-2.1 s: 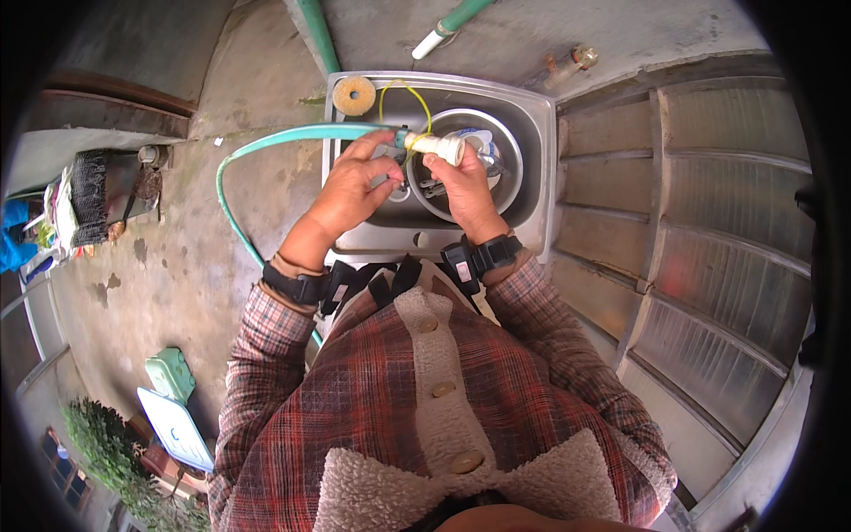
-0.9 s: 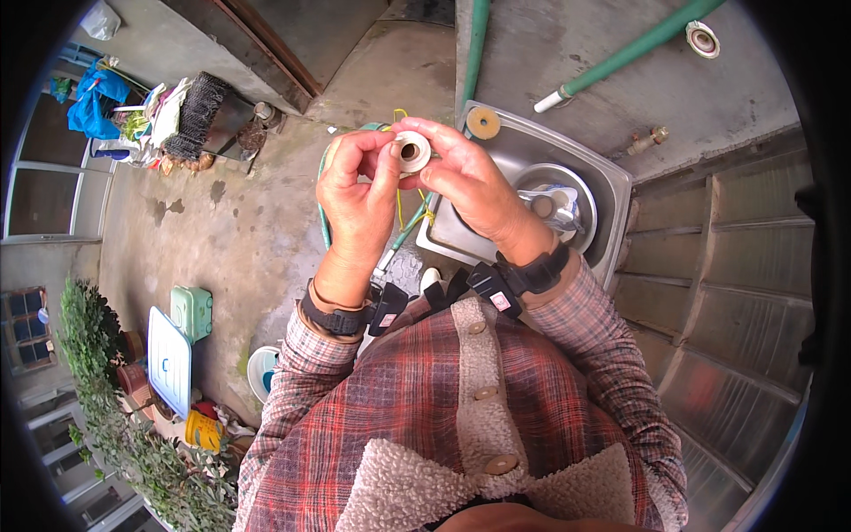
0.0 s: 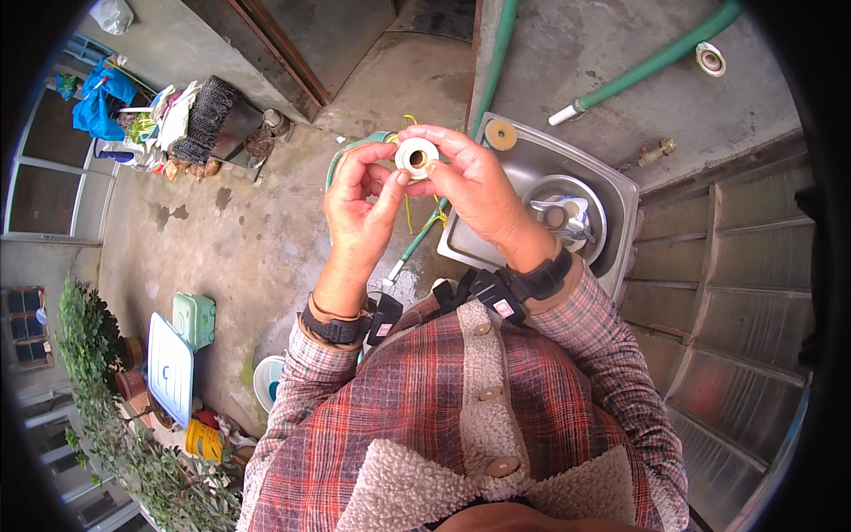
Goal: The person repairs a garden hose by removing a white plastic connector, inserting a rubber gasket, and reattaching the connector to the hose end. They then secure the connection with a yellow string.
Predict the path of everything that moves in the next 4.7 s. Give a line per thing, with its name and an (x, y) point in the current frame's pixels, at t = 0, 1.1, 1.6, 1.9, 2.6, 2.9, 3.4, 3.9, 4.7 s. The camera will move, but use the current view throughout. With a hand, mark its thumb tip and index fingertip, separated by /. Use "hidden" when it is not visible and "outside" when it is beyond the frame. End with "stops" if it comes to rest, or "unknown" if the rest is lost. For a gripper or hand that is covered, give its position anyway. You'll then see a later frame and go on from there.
left hand: (404, 172)/(392, 148) (402, 164)/(399, 148) (405, 159)/(408, 151) (404, 161)/(407, 152) (404, 157)/(398, 147) (405, 158)/(400, 149) (406, 158)/(404, 146) (410, 157)/(410, 150) (414, 159)/(410, 151)
right hand: (422, 161)/(406, 133) (409, 169)/(407, 140) (411, 172)/(407, 140) (428, 166)/(409, 142) (430, 164)/(412, 137) (431, 162)/(413, 137) (432, 164)/(412, 135) (430, 163)/(411, 138) (432, 154)/(417, 147)

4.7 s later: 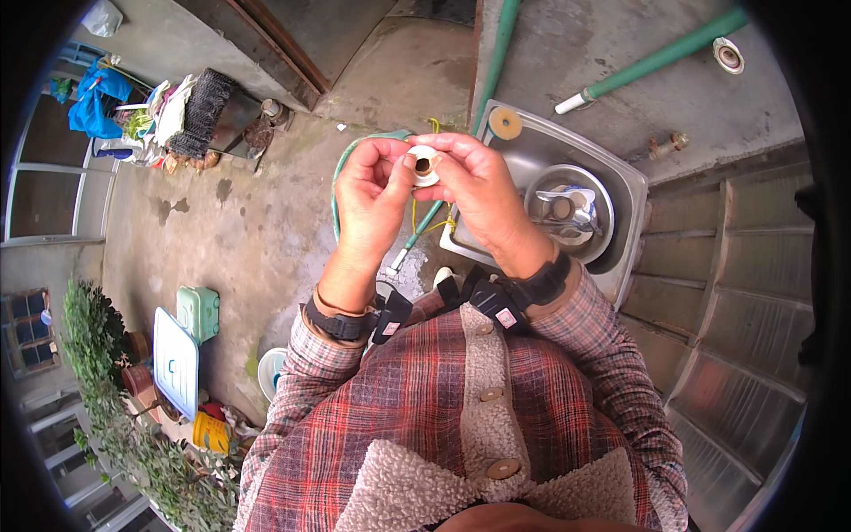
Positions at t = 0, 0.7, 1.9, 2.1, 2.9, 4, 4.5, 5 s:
green hose with white connector and yellow string: (422, 162) (426, 159) (429, 158) (428, 159) (460, 145) (619, 101) (663, 63) (665, 84)
small translucent rubber gasket: (423, 168) (427, 164) (434, 165) (433, 165) (470, 150) (669, 104) hidden hidden
left hand: (411, 157)/(407, 147) (414, 156)/(412, 149) (432, 171)/(422, 149) (433, 172)/(419, 150) (434, 165)/(430, 124) (584, 133)/(599, 75) (645, 92)/(647, 47) (645, 108)/(658, 69)
right hand: (430, 151)/(414, 144) (434, 147)/(424, 143) (440, 159)/(424, 140) (439, 161)/(423, 141) (480, 140)/(463, 129) (684, 92)/(644, 69) (716, 102)/(689, 79) (715, 261)/(723, 253)

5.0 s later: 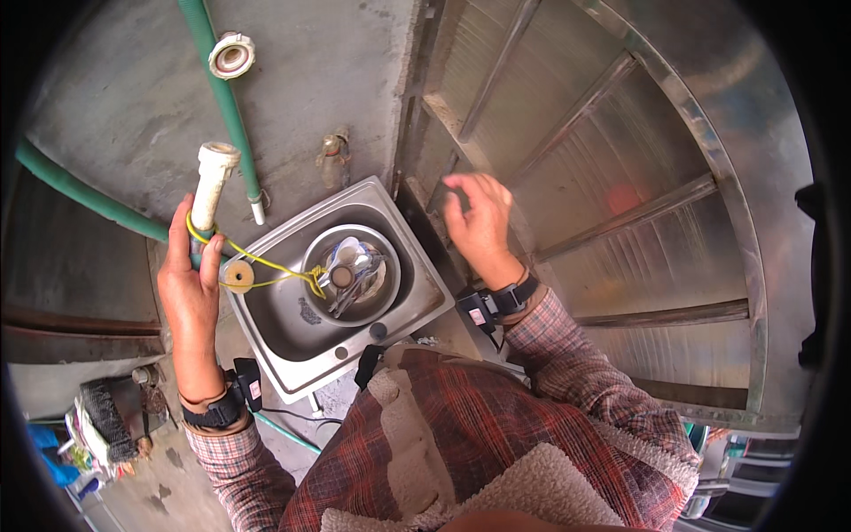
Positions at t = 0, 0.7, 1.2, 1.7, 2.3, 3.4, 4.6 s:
green hose with white connector and yellow string: (209, 190) (233, 164) (294, 203) (337, 252) (351, 232) (343, 243) (194, 133)
small translucent rubber gasket: hidden hidden (308, 167) (364, 216) (374, 197) (367, 203) hidden
left hand: (216, 235)/(189, 195) (244, 210)/(209, 169) (308, 240)/(268, 193) (341, 284)/(301, 246) (351, 268)/(314, 233) (347, 277)/(303, 247) (213, 175)/(169, 148)
right hand: (455, 198)/(452, 183) (526, 202)/(521, 195) (391, 151)/(368, 148) (362, 201)/(335, 215) (362, 192)/(351, 200) (383, 204)/(335, 207) (226, 49)/(206, 68)

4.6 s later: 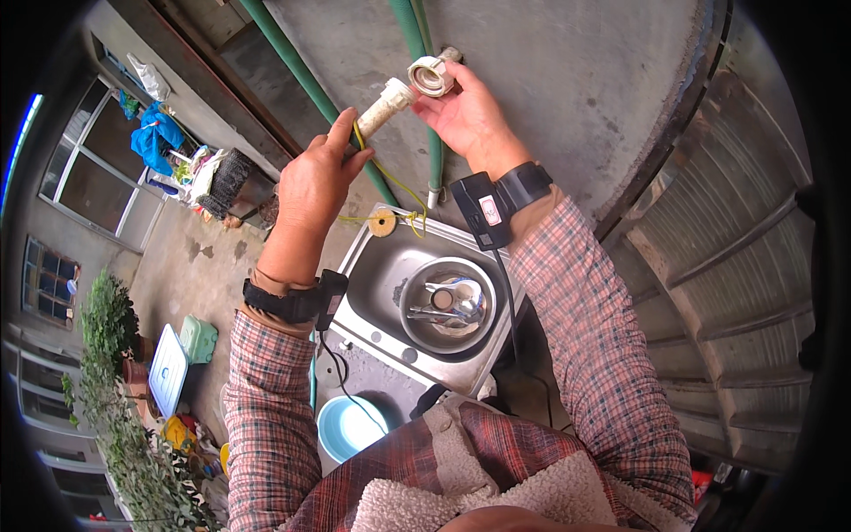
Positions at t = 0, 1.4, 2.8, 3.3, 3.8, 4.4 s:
green hose with white connector and yellow string: (376, 114) (407, 99) (372, 131) (375, 131) (379, 125) (409, 102)
left hand: (368, 155)/(350, 112) (400, 140)/(374, 124) (366, 171)/(349, 140) (367, 175)/(349, 139) (372, 165)/(355, 133) (402, 145)/(382, 116)
right hand: (449, 62)/(430, 66) (452, 63)/(431, 66) (445, 83)/(461, 69) (437, 81)/(455, 52) (433, 78)/(450, 56) (463, 61)/(447, 55)

